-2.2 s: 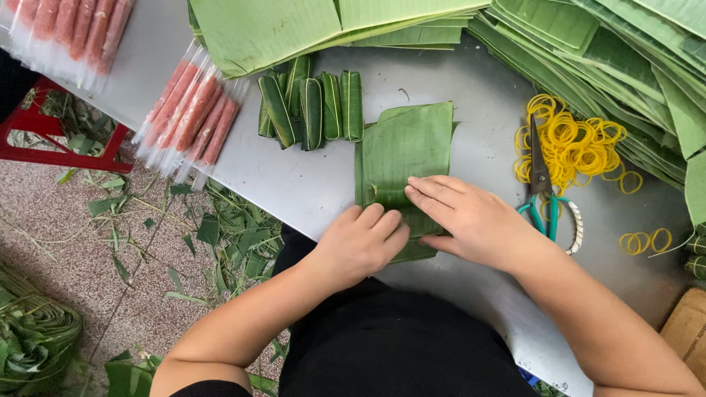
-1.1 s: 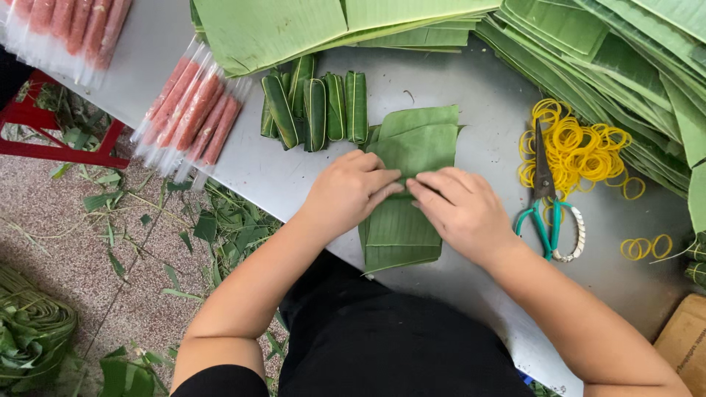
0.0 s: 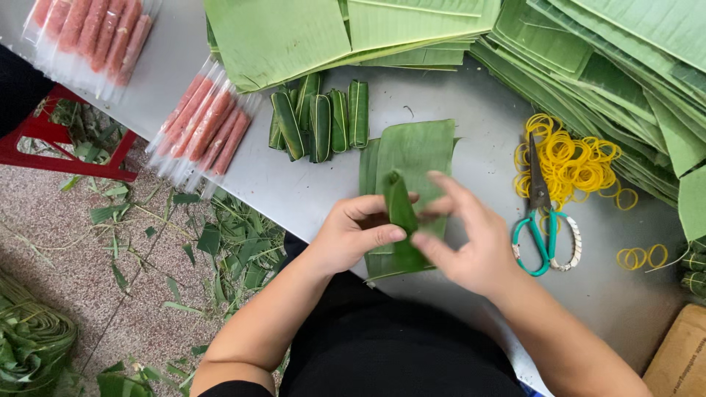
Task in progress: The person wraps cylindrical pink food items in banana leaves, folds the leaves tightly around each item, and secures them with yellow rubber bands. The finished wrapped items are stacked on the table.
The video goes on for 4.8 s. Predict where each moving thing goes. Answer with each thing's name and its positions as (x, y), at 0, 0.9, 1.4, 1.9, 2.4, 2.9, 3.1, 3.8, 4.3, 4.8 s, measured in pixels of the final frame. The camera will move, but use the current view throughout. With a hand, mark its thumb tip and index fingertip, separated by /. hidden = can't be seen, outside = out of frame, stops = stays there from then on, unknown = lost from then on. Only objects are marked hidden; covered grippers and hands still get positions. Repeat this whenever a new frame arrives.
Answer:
banana leaf roll: (402, 215) (402, 257) (400, 282) (432, 260) (435, 270) (434, 271) (433, 266) (385, 210) (369, 209) (412, 227)
yellow rubber band: hidden hidden hidden hidden hidden (611, 175) (568, 188) (395, 238) (400, 237) (406, 229)
left hand: (400, 234)/(410, 209) (405, 284)/(406, 221) (402, 278)/(440, 261) (414, 282)/(444, 234) (434, 303)/(433, 230) (432, 319)/(432, 224) (428, 316)/(430, 216) (391, 259)/(381, 175) (396, 241)/(346, 166) (423, 261)/(392, 185)
right hand: (416, 237)/(437, 176) (398, 295)/(395, 251) (396, 288)/(403, 262) (455, 242)/(447, 235) (497, 202)/(491, 196) (616, 192)/(618, 180) (554, 199)/(555, 194) (418, 285)/(422, 285) (494, 262)/(433, 257) (432, 266)/(415, 236)

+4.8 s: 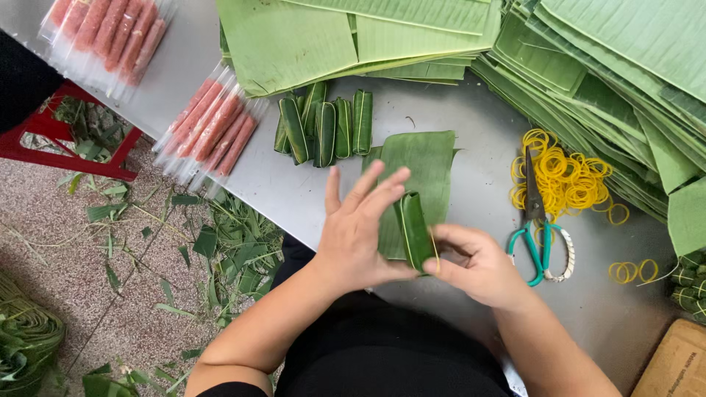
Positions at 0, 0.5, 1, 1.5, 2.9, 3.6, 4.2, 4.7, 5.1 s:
banana leaf roll: (415, 232) (405, 263) (337, 126) (338, 120) (350, 131) stops
torn banana leaf piece: hidden hidden hidden outside (213, 149) (304, 124) (372, 116) (217, 157) (389, 124)
long banana leaf piece: hidden (409, 12) (409, 12) (409, 12) (406, 26) (473, 83) (463, 163) (586, 151) (411, 190)
yellow rubber band: (408, 234) (426, 257) hidden hidden hidden hidden hidden hidden hidden
left hand: (424, 266)/(398, 190) (392, 312)/(422, 216) (343, 175)/(348, 130) (363, 185)/(353, 133) (237, 176)/(212, 149) (285, 209)/(315, 154) (361, 200)/(371, 176) (257, 151)/(276, 161) (373, 197)/(380, 175)
right hand: (432, 270)/(415, 242) (438, 228)/(418, 234) unknown

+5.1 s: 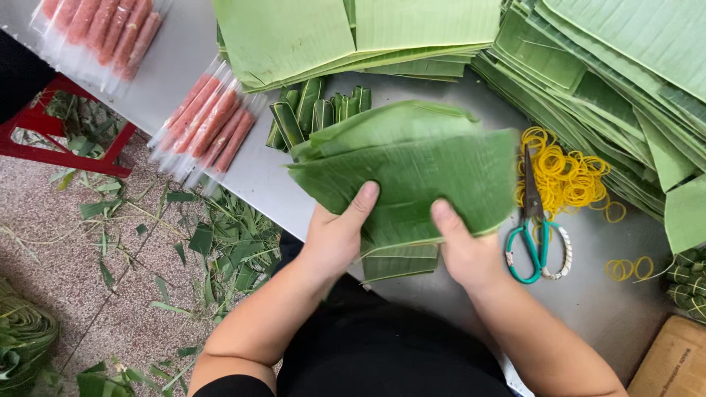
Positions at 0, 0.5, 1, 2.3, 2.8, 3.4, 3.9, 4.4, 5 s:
pink sausage in plastic sleeve: (234, 142) (234, 142) (234, 142) (234, 142) (251, 128) (391, 219) (408, 220) (409, 210) hidden
torn banana leaf piece: (386, 121) (62, 198) (296, 237) (407, 200) (413, 198) stops
long banana leaf piece: (408, 187) (308, 254) hidden hidden hidden hidden hidden hidden hidden
left hand: (370, 194)/(376, 173) outside/(26, 141) (297, 273)/(317, 236) (319, 189)/(315, 167) (258, 155)/(243, 134) (375, 216)/(389, 215) (382, 216)/(373, 223) (401, 226)/(401, 206) (408, 205)/(404, 186)
right hand: (436, 209)/(432, 187) (310, 316)/(302, 298) (334, 239)/(330, 196) (416, 233)/(400, 210) (391, 248)/(392, 217) (432, 229)/(425, 230) (438, 225)/(447, 232) (421, 228)/(421, 208) (421, 207)/(422, 187)

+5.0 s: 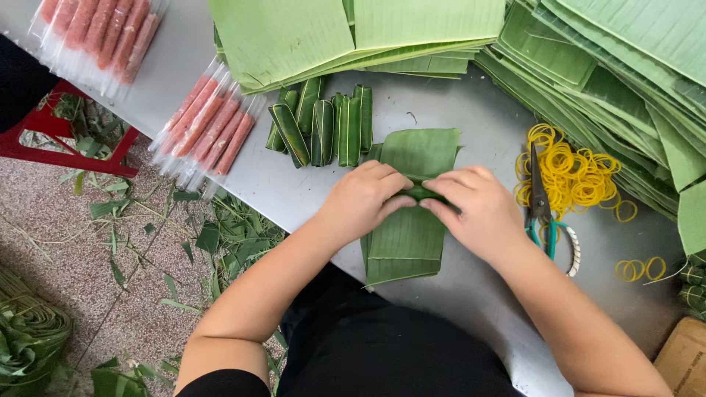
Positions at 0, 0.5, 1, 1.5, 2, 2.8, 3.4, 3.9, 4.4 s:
banana leaf wrapper: (413, 215) (414, 190) (413, 196) (413, 186) (418, 166) (411, 221) (416, 245) (414, 268) (420, 267)
torn banana leaf piece: (417, 192) (403, 210) hidden hidden hidden hidden hidden hidden hidden
left hand: (412, 205)/(408, 185) (392, 259)/(399, 239) (403, 219)/(403, 204) (408, 204)/(406, 188) (401, 187)/(411, 152) (410, 233)/(417, 202) (401, 290)/(411, 192) (411, 273)/(425, 230) (410, 262)/(434, 235)
right hand: (426, 207)/(426, 186) (422, 226)/(416, 204) (419, 232)/(419, 209) (419, 216)/(421, 195) (433, 193)/(425, 166) (431, 219)/(417, 194) (421, 281)/(426, 221) (405, 279)/(402, 246) (402, 273)/(403, 242)

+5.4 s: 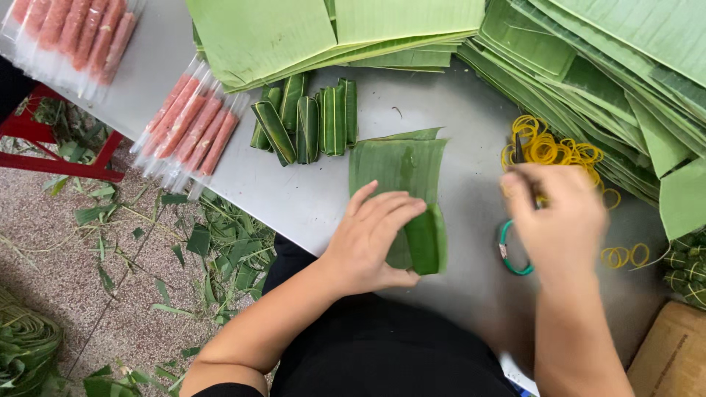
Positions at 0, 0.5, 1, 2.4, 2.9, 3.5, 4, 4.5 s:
banana leaf wrapper: (425, 238) (414, 240) (398, 212) (401, 244) (321, 161) (297, 120) (287, 133) (287, 133)
large banana leaf sheet: hidden hidden hidden hidden hidden hidden (430, 31) (104, 114)
narrow light green leaf piece: hidden hidden hidden hidden hidden hidden (320, 61) (337, 49)
yellow rubber band: hidden (448, 212) (400, 221) (391, 240) hidden hidden hidden hidden
left hand: (416, 274)/(421, 205) (405, 286)/(415, 196) (402, 258)/(392, 171) (398, 302)/(409, 205) (340, 203)/(314, 129) (326, 169)/(315, 131) (351, 195)/(373, 154) (178, 198)/(152, 161)
right hand: (514, 186)/(514, 181) (468, 221)/(466, 210) (425, 270)/(419, 266) (431, 217)/(407, 206) (428, 110)/(434, 88) outside (451, 89)/(456, 65) (443, 159)/(443, 146)

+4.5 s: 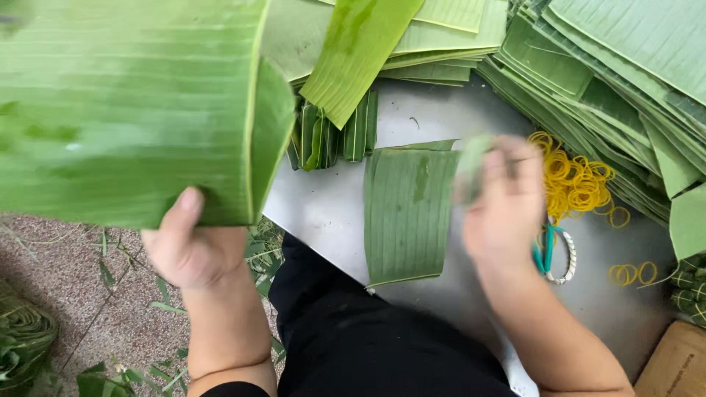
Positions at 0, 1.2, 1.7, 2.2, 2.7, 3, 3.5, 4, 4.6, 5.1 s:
large banana leaf sheet: (132, 110) (292, 80) (355, 140) (384, 128) (582, 79) (461, 30) (440, 39) stops
narrow light green leaf piece: (359, 55) (222, 130) (200, 146) (313, 166) (201, 133) (273, 147) (374, 180) (166, 173) (388, 276) (401, 254)
small leaf scrap: (474, 165) (423, 114) (295, 287) hidden hidden hidden hidden hidden hidden hidden
left hand: (195, 196)/(171, 157) (234, 171)/(233, 149) (212, 193)/(218, 158) (320, 190)/(339, 180) (176, 150)/(211, 102) (295, 188)/(318, 142) (366, 197)/(377, 196) (264, 230)/(273, 202) (400, 244)/(411, 240) (391, 257)/(392, 248)
right hand: (458, 170)/(459, 157) (429, 136)/(434, 123) (336, 311)/(318, 250) (380, 213)/(369, 211) (530, 122)/(497, 158) (435, 58)/(397, 76) (415, 221)/(400, 206) (359, 273)/(355, 222) (405, 276)/(410, 251) (409, 251)/(410, 237)

